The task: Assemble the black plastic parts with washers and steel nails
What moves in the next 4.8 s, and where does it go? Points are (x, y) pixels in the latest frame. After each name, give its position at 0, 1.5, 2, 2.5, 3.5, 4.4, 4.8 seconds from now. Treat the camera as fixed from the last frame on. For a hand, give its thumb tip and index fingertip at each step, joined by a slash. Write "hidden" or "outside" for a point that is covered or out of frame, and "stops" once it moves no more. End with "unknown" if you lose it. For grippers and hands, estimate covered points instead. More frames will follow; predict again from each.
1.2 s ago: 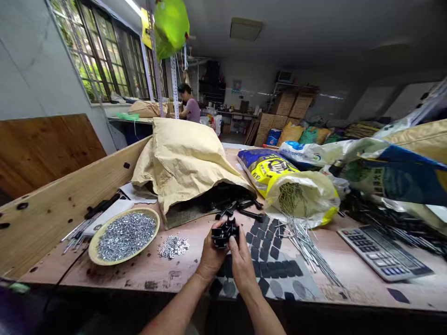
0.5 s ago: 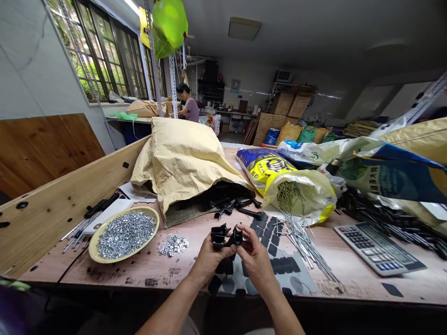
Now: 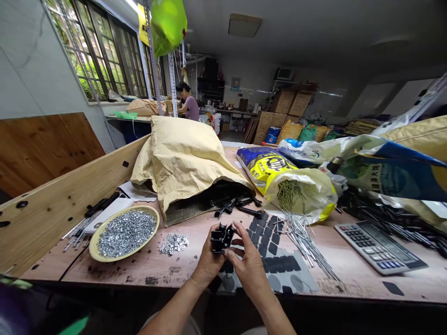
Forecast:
bunch of black plastic parts: (221, 239) (192, 286) (209, 288) (212, 278) (224, 256) (232, 256) (235, 256)
steel nail: hidden hidden (288, 219) (280, 222) (242, 242) hidden hidden
steel nail: hidden hidden hidden hidden hidden (264, 208) (238, 239)
left hand: (232, 246)/(224, 226) (206, 282)/(203, 262) (221, 288)/(215, 265) (223, 279)/(216, 257) (235, 268)/(231, 242) unknown
right hand: (230, 251)/(233, 224) (293, 243)/(290, 241) (283, 228)/(282, 229) (279, 225)/(278, 224) (257, 245)/(251, 225) (273, 209)/(268, 208) (251, 244)/(239, 249)

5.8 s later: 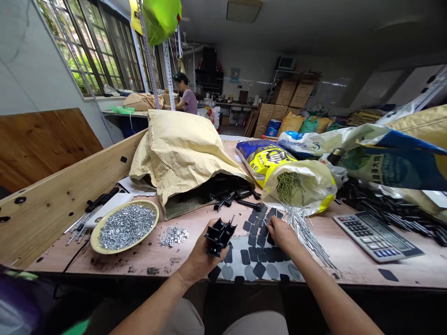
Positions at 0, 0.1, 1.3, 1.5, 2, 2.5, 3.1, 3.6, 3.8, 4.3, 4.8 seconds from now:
bunch of black plastic parts: (219, 236) (219, 236) (229, 240) (231, 241) (223, 239) (224, 233) (227, 234) (214, 227) (210, 218) (219, 225) (222, 233)
steel nail: (267, 224) (266, 224) (239, 226) (233, 223) hidden hidden hidden hidden hidden hidden hidden
steel nail: hidden hidden hidden hidden (271, 222) (253, 207) (241, 217) hidden hidden hidden hidden
steel nail: hidden hidden hidden hidden hidden hidden hidden (276, 215) (273, 212) (227, 222) (223, 225)
left hand: (227, 246)/(224, 224) (227, 247)/(225, 224) (235, 248)/(233, 224) (239, 246)/(236, 223) (229, 242)/(222, 219) (230, 245)/(231, 219) (230, 248)/(234, 223) (222, 233)/(219, 213) (221, 227)/(217, 215) (226, 238)/(228, 217) (229, 245)/(232, 229)
right hand: (269, 226)/(269, 228) (268, 227)/(267, 227) (246, 233)/(235, 219) (244, 238)/(234, 222) (275, 222)/(272, 223) (263, 210)/(257, 209) (256, 221)/(246, 217) (281, 219)/(276, 219) (277, 213)/(275, 214) (239, 222)/(228, 228) (239, 233)/(225, 243)

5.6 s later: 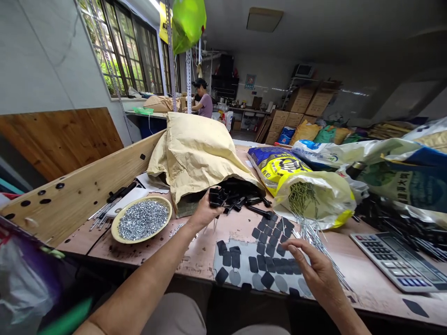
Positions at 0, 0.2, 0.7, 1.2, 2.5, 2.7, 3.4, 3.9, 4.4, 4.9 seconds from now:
bunch of black plastic parts: (218, 198) (232, 206) (242, 219) (234, 218) stops
black plastic part with nail: hidden hidden hidden (235, 238) (243, 235) (243, 254) (242, 267) (243, 268) (244, 271) (267, 324)
small metal washer: hidden hidden hidden (196, 231) (200, 235) (214, 233) (227, 251) (228, 253) (230, 257) (233, 262)
left hand: (229, 214)/(229, 194) (228, 218)/(233, 200) (250, 235)/(245, 205) (204, 226)/(206, 217) (203, 235)/(202, 235) (217, 237)/(216, 236) (231, 249)/(228, 253) (232, 249)/(228, 256) (233, 256)/(231, 256) (236, 257)/(235, 258)
right hand: (289, 249)/(284, 248) (291, 253)/(285, 252) (288, 261)/(282, 260) (245, 242)/(241, 242) (243, 219)/(240, 221) (232, 243)/(231, 244) (236, 263)/(235, 271) (234, 264)/(236, 275) (235, 264)/(236, 279) (236, 265)/(232, 279)

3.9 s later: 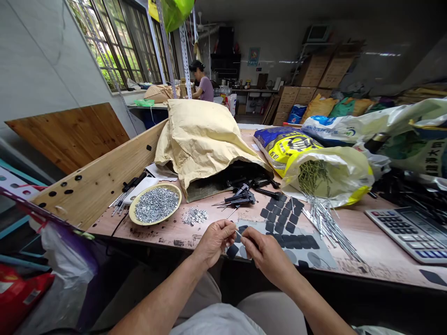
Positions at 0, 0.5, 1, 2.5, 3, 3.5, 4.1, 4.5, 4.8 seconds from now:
black plastic part with nail: (250, 242) (251, 244) (274, 287) hidden hidden hidden hidden hidden hidden
black plastic part with nail: hidden hidden hidden hidden (231, 202) (231, 199) (236, 237) (246, 254) (269, 289)
small metal washer: (235, 229) (237, 232) (241, 237) hidden hidden hidden hidden hidden hidden
small metal washer: hidden hidden hidden (190, 223) (197, 225) (204, 220) (225, 232) (232, 244) (234, 243)
left hand: (238, 226)/(235, 232) (240, 231)/(238, 232) (244, 232)/(242, 234) (191, 227)/(195, 227) (200, 224)/(197, 225) (204, 221)/(203, 220) (226, 230)/(225, 232) (235, 244)/(231, 244) (236, 246)/(236, 241)

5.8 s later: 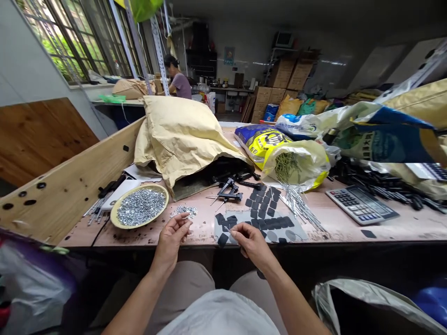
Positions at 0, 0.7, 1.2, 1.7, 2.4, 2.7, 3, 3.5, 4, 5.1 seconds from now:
black plastic part with nail: (257, 266) (336, 291) hidden hidden hidden hidden hidden hidden hidden hidden
left hand: (193, 223)/(190, 215) (263, 257)/(260, 228) (271, 255)/(265, 224) (280, 278)/(278, 239) (277, 258)/(266, 224) (276, 267)/(266, 229) (265, 285)/(262, 244) (246, 270)/(247, 243) (252, 272)/(249, 242) (230, 250)/(225, 226)
right hand: (228, 232)/(230, 237) (336, 297)/(334, 297) (321, 284)/(318, 277) (306, 271)/(302, 266) (267, 229)/(263, 220) (267, 235)/(263, 225) (269, 246)/(265, 232) (260, 254)/(251, 238) (256, 252)/(246, 240) (239, 229)/(233, 220)

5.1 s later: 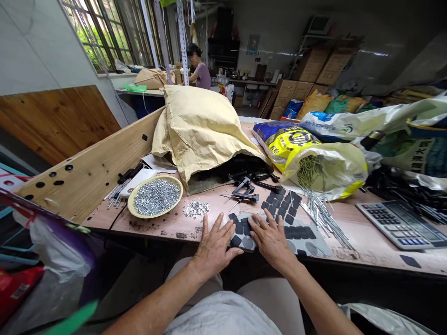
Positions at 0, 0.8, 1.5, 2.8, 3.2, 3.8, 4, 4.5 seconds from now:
black plastic part with nail: (246, 198) (238, 194) (263, 193) (248, 222) (251, 220) (275, 229) (294, 285) (263, 261)
small metal washer: hidden hidden (206, 210) (225, 230) (224, 229) (230, 229) (234, 232) (250, 246)
left hand: (244, 253)/(239, 226) (198, 217)/(201, 215) (207, 215)/(207, 217) (226, 232)/(226, 233) (225, 231)/(225, 232) (232, 229)/(229, 230) (236, 233)/(232, 233) (253, 247)/(248, 245)
right hand: (254, 232)/(248, 221) (231, 198)/(231, 192) (259, 192)/(254, 189) (248, 223)/(247, 222) (248, 221)/(248, 223) (271, 221)/(260, 217) (279, 244)/(268, 241) (257, 258)/(255, 266)

